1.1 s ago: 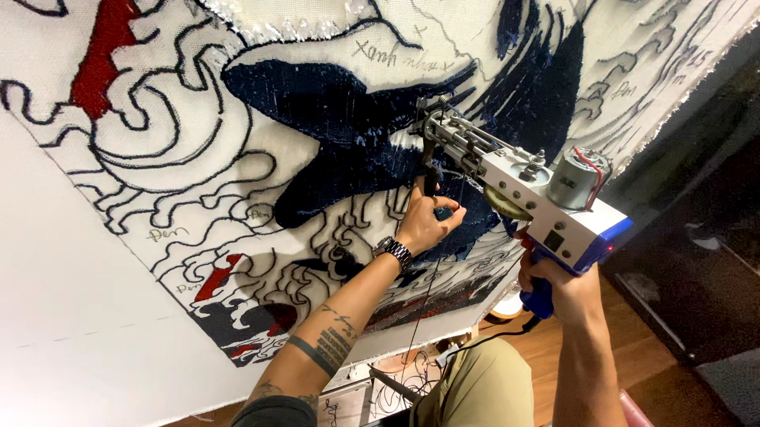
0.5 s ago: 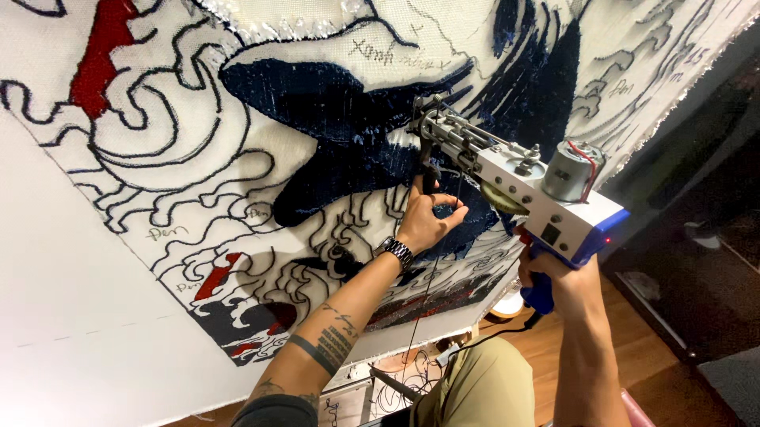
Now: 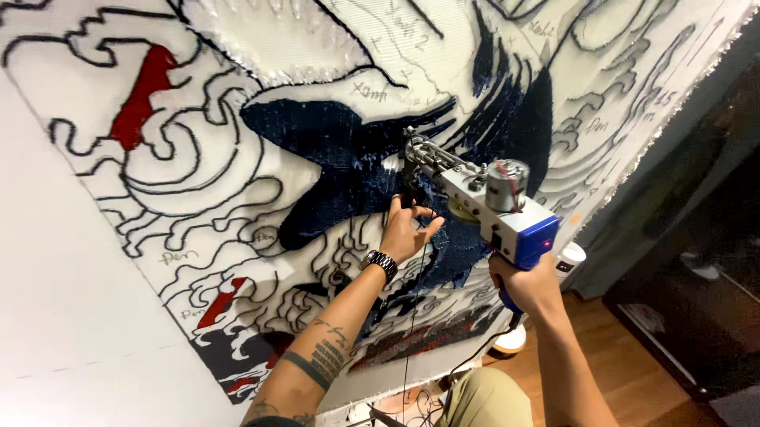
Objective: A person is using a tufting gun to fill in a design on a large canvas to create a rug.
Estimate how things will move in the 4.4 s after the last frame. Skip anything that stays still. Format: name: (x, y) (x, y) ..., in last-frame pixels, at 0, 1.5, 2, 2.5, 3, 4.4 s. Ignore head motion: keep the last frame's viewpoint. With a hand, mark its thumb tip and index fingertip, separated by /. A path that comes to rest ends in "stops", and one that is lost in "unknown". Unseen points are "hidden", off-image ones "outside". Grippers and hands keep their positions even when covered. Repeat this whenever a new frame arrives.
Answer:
white and blue tufting gun: (489, 208) (515, 218) (517, 222) (506, 217) (497, 216) (494, 225)
left hand: (440, 224)/(432, 218) (404, 166)/(406, 152) (400, 160)/(401, 154) (397, 159)/(400, 153) (397, 159)/(400, 150) (391, 163)/(400, 149)
right hand: (488, 263)/(494, 276) (508, 274)/(519, 260) (508, 278)/(519, 259) (502, 272)/(508, 255) (491, 270)/(492, 266) (485, 280)/(491, 269)

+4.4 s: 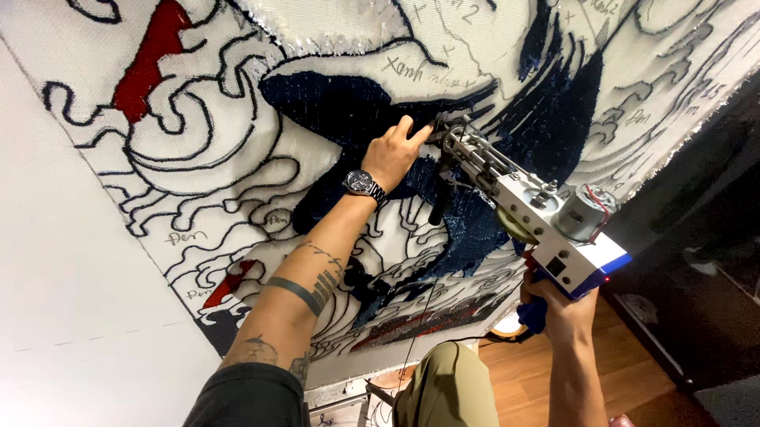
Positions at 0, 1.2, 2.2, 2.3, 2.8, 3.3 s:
white and blue tufting gun: (537, 221) (525, 209) (533, 282) (523, 290) (488, 297) (493, 288)
left hand: (416, 143)/(428, 128) (416, 146)/(421, 137) (452, 269)/(451, 268) (442, 279)/(439, 279) (411, 299)/(405, 319) (406, 312)/(377, 283)
right hand: (522, 279)/(529, 267) (518, 278)/(517, 270) (567, 342)/(540, 324) (554, 347)/(534, 340) (505, 341)/(518, 346) (494, 324)/(525, 311)

